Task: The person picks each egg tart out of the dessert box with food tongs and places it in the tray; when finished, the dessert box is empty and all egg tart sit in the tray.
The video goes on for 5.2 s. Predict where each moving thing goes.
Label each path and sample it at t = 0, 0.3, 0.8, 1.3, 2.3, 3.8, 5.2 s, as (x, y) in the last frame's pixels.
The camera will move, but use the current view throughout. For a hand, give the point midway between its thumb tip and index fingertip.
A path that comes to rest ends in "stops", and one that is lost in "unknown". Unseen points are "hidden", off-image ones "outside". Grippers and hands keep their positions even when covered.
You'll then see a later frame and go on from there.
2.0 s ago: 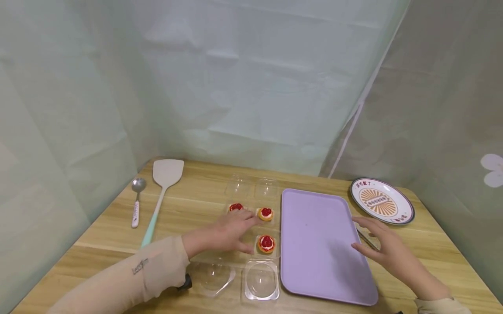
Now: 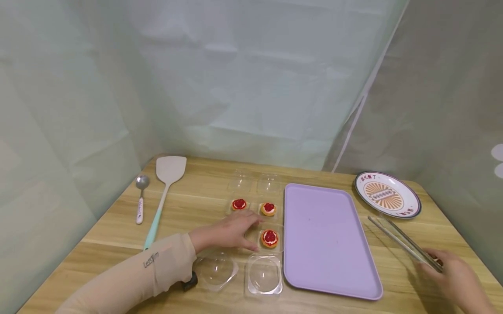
metal food tongs: (409, 243) (411, 237) (398, 225) (367, 224) (313, 242) (320, 236) (368, 259)
egg tart with red topping: (270, 238) (270, 238) (270, 238) (270, 238) (270, 238) (279, 228) (327, 245)
right hand: (413, 258) (419, 252) (408, 242) (378, 236) (319, 246) (323, 240) (377, 267)

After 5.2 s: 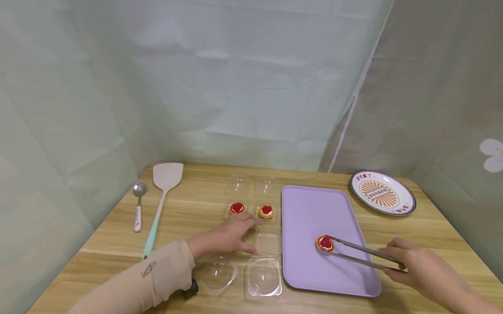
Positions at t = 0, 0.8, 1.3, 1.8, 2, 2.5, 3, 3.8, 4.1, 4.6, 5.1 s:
metal food tongs: (364, 256) (346, 243) (303, 240) (268, 239) (264, 239) (262, 237) (260, 237) (275, 229) (296, 227) (320, 231) (334, 245)
egg tart with red topping: hidden (231, 237) (231, 237) (231, 237) (231, 237) (231, 237) (231, 237) (240, 226) (259, 221) (283, 224) (297, 238)
left hand: (252, 238) (232, 227) (216, 232) (215, 235) stops
right hand: (374, 264) (354, 255) (309, 248) (278, 244) (273, 242) (271, 240) (271, 239) (283, 233) (302, 231) (328, 238) (343, 252)

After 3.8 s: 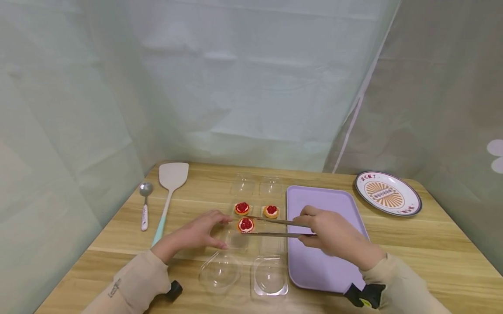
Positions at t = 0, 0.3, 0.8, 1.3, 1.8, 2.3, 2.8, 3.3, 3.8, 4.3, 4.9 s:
metal food tongs: (281, 229) (302, 226) (326, 231) (340, 245) (345, 249) (349, 246) (336, 226) (315, 214) (301, 211) stops
egg tart with red topping: (246, 225) (265, 220) (289, 224) (303, 237) (307, 243) stops
left hand: (221, 235) (221, 235) (221, 235) (220, 235) (221, 236) (222, 232) (229, 214) (250, 204) (259, 208) stops
right hand: (289, 233) (308, 231) (334, 238) (349, 252) (355, 258) (358, 255) (345, 234) (322, 218) (307, 215) stops

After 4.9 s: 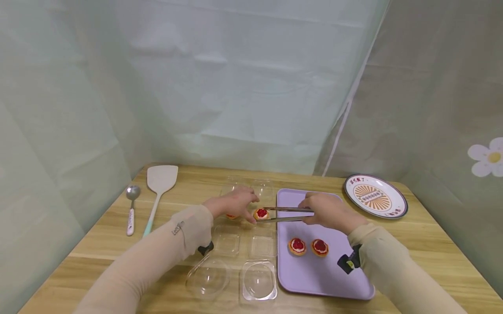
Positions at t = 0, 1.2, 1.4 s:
metal food tongs: (288, 215) (299, 212) (308, 211)
egg tart with red topping: (262, 214) (268, 206) (274, 204)
right hand: (294, 219) (306, 216) (313, 217)

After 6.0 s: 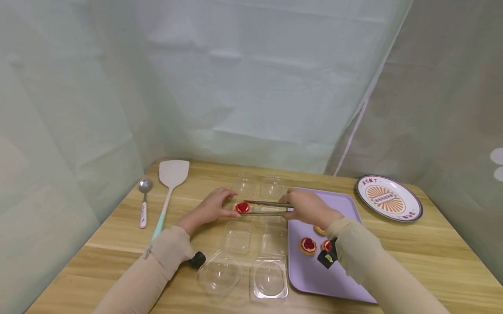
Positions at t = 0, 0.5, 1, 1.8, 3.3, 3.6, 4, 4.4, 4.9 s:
metal food tongs: (269, 208) (269, 208) (274, 205) (299, 204) (335, 235) (335, 237) (337, 238) (344, 235) (354, 234)
egg tart with red topping: (243, 208) (243, 209) (244, 202) (266, 196) (299, 224) stops
right hand: (273, 211) (272, 212) (276, 209) (304, 211) (338, 244) (338, 245) (341, 250) (347, 247) (356, 246)

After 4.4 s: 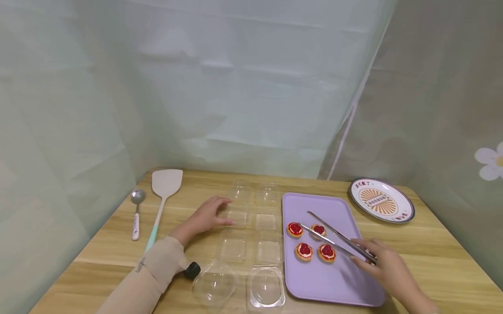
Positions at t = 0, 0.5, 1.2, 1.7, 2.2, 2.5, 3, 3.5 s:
metal food tongs: (340, 239) (349, 237) (371, 238) (383, 237) (389, 242) (389, 246) stops
right hand: (343, 251) (352, 250) (373, 254) (388, 255) (393, 260) stops

